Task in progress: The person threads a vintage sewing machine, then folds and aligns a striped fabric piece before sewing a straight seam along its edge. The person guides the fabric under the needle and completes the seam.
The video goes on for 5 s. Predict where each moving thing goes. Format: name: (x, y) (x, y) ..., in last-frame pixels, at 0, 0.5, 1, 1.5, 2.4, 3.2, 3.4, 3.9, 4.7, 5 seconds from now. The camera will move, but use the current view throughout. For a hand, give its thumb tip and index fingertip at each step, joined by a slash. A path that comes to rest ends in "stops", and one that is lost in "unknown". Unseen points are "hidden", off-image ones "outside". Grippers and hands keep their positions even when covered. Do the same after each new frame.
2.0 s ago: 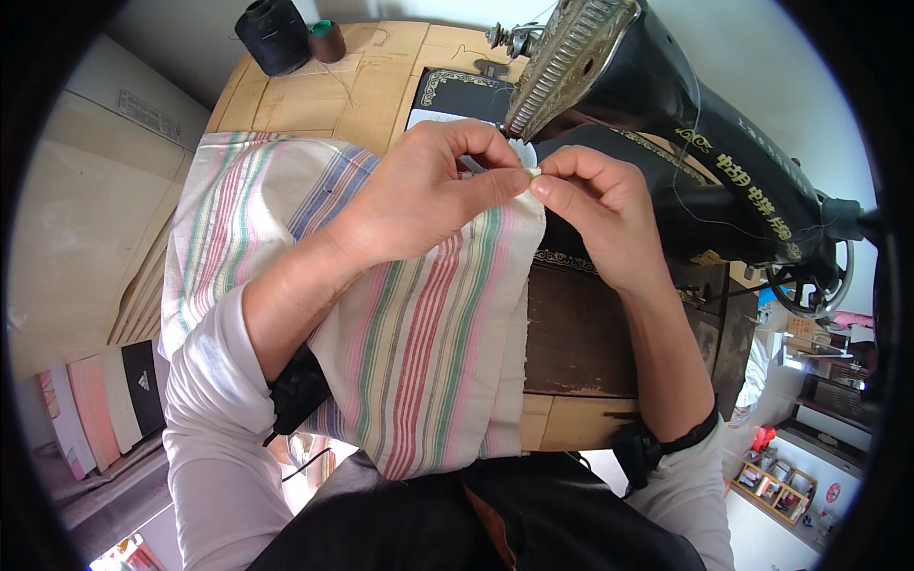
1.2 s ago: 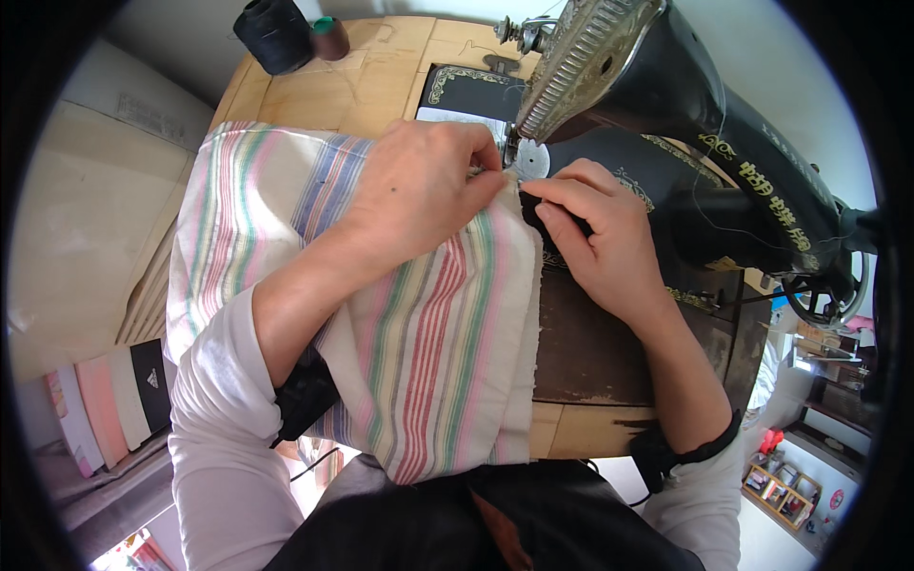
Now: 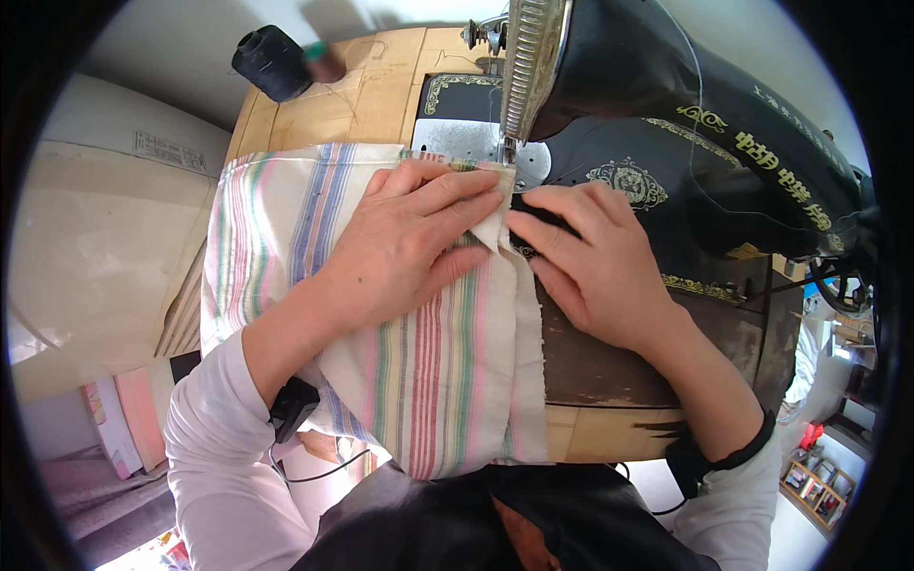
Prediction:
left hand: (466, 258)/(494, 196) (469, 222)/(485, 196) (471, 229)/(489, 201) (474, 235)/(486, 203) (478, 267)/(501, 203) (487, 260)/(505, 182) (490, 257)/(504, 179) stops
right hand: (544, 257)/(525, 222) (535, 278)/(517, 250) (525, 295)/(514, 249) (521, 300)/(515, 260) (524, 246)/(522, 185) (544, 221)/(539, 160) (576, 156)/(567, 134) outside (533, 161)/(544, 153) (553, 183)/(559, 176)

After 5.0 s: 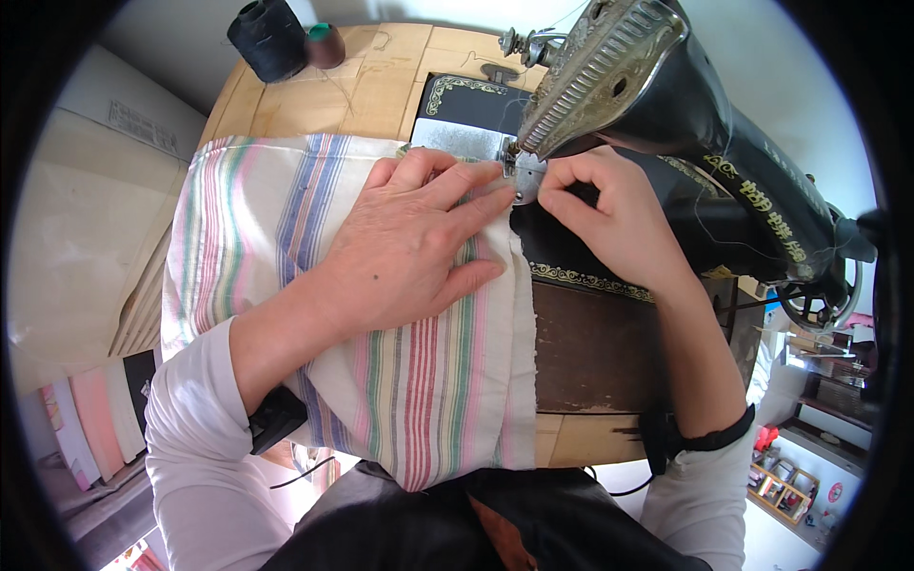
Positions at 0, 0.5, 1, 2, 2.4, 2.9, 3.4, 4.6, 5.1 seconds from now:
thin sewing thread: (531, 183) (544, 182) (543, 183) (537, 190) (512, 209) (547, 177) (541, 205) (541, 191) hidden
right hand: (548, 197)/(552, 191) (563, 207)/(569, 203) (563, 205)/(568, 201) (555, 215)/(560, 207) (521, 230)/(526, 227) (571, 186)/(581, 186) (557, 218)/(568, 217) (566, 195)/(564, 192) (612, 26)/(575, 17)

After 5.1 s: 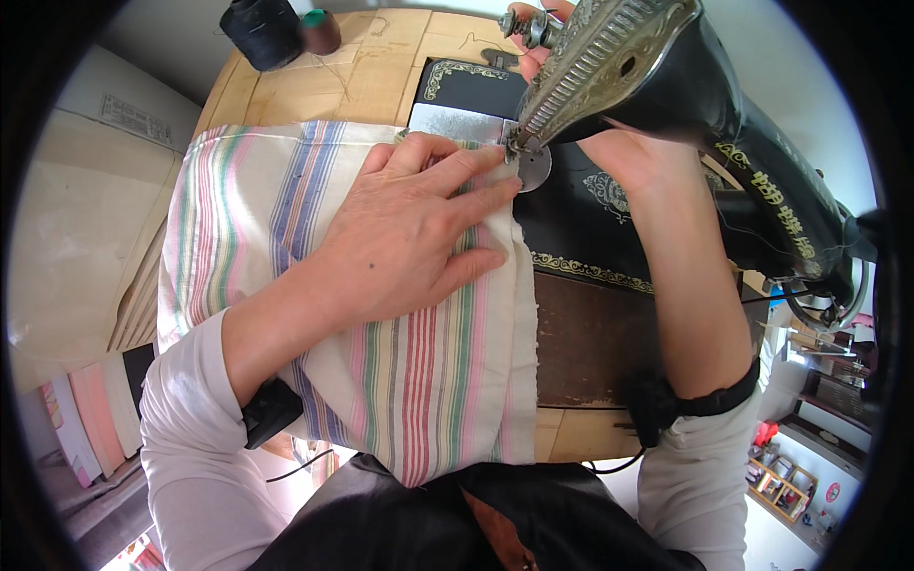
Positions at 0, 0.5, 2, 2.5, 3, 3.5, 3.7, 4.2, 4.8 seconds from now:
striped fabric piece: (358, 285) (359, 286) (361, 298) (357, 310) (371, 322) (374, 314) (374, 311) (373, 311) (360, 306)
left hand: (488, 251)/(508, 182) (483, 260)/(508, 189) (475, 247)/(504, 164) (456, 382)/(460, 342) (465, 364)/(460, 369) (466, 365)/(463, 366) (465, 365)/(463, 367) (480, 378)/(466, 365) (483, 339)/(498, 275)
right hand: (616, 11)/(577, 1) (612, 5)/(573, 4) (603, 250)/(583, 228) (504, 421)/(505, 360) (483, 449)/(482, 403) (483, 453)/(484, 419) (485, 456)/(482, 420) (524, 445)/(517, 410) (527, 372)/(507, 301)

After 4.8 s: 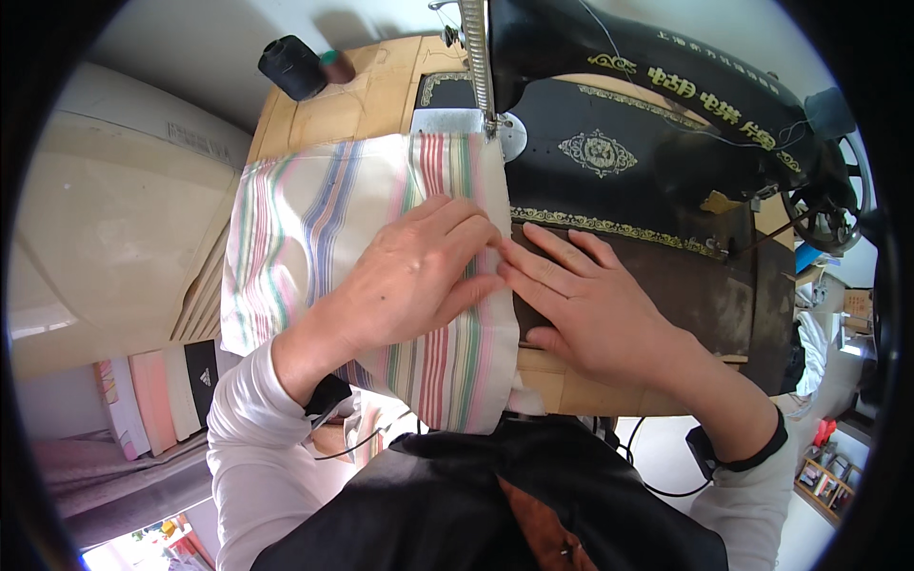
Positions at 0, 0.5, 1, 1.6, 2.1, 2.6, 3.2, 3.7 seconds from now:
striped fabric piece: (380, 274) (369, 269) (371, 263) (378, 260) stops
left hand: (486, 300)/(493, 242) (476, 329)/(494, 227) (475, 336)/(495, 228) (470, 343)/(495, 231) stops
right hand: (538, 338)/(508, 267) (519, 356)/(494, 273) (560, 136)/(550, 126) (541, 113)/(549, 113) (531, 109)/(541, 106) (536, 109)/(540, 106) (514, 113)/(532, 102) (567, 136)/(542, 131)

